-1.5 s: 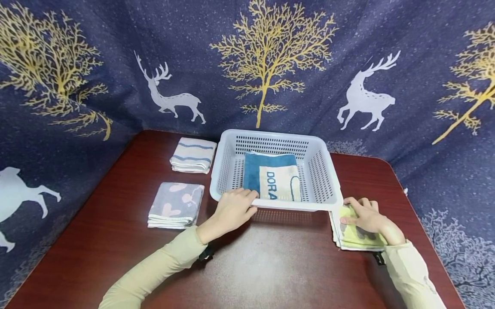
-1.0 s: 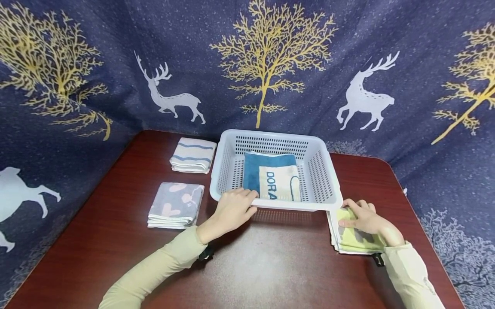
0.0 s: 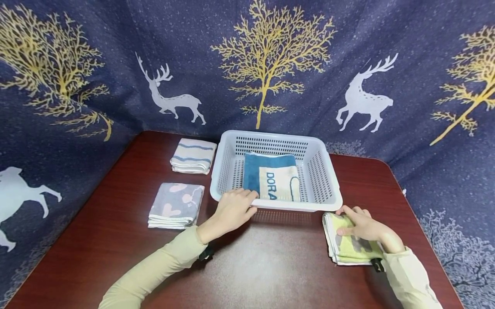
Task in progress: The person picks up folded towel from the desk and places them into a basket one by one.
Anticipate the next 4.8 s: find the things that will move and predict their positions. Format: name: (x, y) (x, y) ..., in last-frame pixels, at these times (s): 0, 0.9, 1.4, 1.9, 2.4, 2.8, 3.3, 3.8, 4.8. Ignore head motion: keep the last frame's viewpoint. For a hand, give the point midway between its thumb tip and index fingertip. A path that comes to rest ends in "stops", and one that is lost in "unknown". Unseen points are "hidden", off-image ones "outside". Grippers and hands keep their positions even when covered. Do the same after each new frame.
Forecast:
yellow-green folded towel with gray letters: (353, 239) (352, 242) (352, 242) (344, 244) (338, 247) (336, 248) (331, 251) (320, 255) (303, 260)
right hand: (337, 227) (342, 227) (351, 221) (348, 232) (344, 232) (342, 231) (337, 234) (330, 235) (314, 238)

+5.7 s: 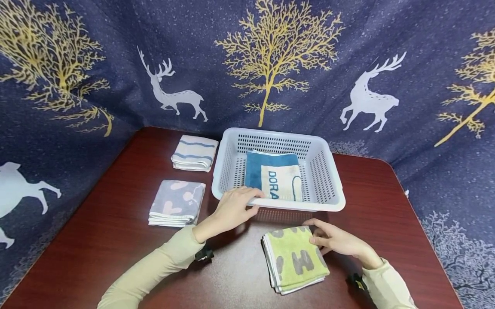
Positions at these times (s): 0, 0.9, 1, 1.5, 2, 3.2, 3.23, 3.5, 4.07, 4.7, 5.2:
yellow-green folded towel with gray letters: (295, 259) (285, 257) (285, 257) (285, 257) (284, 258) (283, 262) (283, 261) (278, 256) (275, 250) stops
left hand: (260, 203) (264, 223) (264, 230) (256, 242) (252, 233) (257, 256) (257, 256) (259, 244) (263, 233) stops
right hand: (305, 233) (298, 231) (299, 232) (300, 239) (299, 243) (291, 250) (291, 250) (289, 245) stops

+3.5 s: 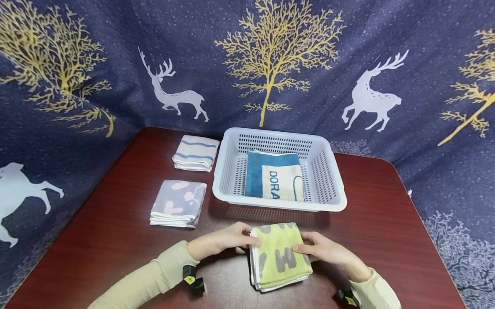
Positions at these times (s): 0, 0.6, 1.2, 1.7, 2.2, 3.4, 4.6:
yellow-green folded towel with gray letters: (279, 256) (276, 250) (276, 248) (275, 248) (275, 247) (276, 246) (276, 243)
left hand: (260, 244) (264, 233) (264, 233) (263, 236) stops

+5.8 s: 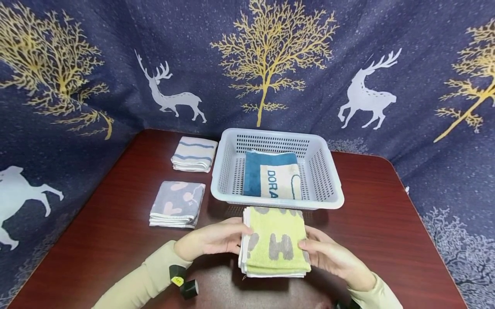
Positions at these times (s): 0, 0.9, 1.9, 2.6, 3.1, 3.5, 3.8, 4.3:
yellow-green folded towel with gray letters: (275, 242) (276, 240) (275, 238) (277, 236) (276, 229) (274, 225) (275, 222) (274, 217)
left hand: (259, 232) (260, 230) (258, 234) (257, 231) (255, 227) (254, 223) (254, 220) (254, 211)
right hand: (294, 239) (295, 238) (297, 234) (301, 236) (300, 229) (299, 226) (297, 227) (295, 225)

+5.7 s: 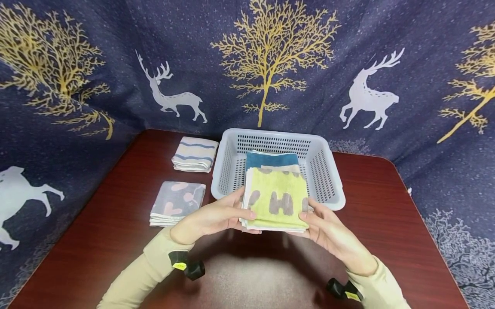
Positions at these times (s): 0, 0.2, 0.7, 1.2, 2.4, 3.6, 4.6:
yellow-green folded towel with gray letters: (275, 199) (275, 196) (276, 189) (277, 180) (275, 169) (272, 163) (272, 167)
left hand: (260, 202) (260, 199) (260, 195) (258, 189) (253, 173) (255, 168) (258, 169)
right hand: (295, 208) (294, 204) (296, 194) (303, 188) (299, 175) (292, 167) (290, 170)

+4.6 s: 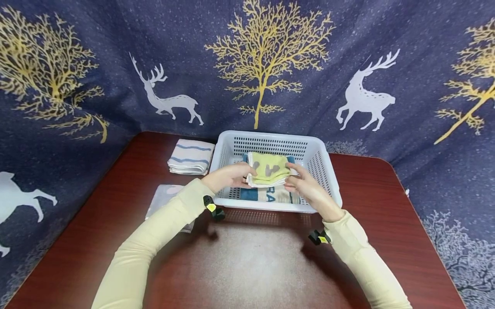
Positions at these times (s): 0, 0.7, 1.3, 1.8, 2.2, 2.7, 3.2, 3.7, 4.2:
lavender folded towel with pink patterns: (166, 198) (166, 198) (166, 198) (166, 198) (166, 198) (166, 198) (166, 198) (161, 212) (161, 217)
left hand: (254, 171) (254, 177) (240, 169) (215, 167) (199, 167) (191, 178) (183, 185) (180, 190) (179, 195)
right hand: (286, 172) (286, 181) (288, 181) (291, 178) (292, 188) (290, 195) (290, 196) stops

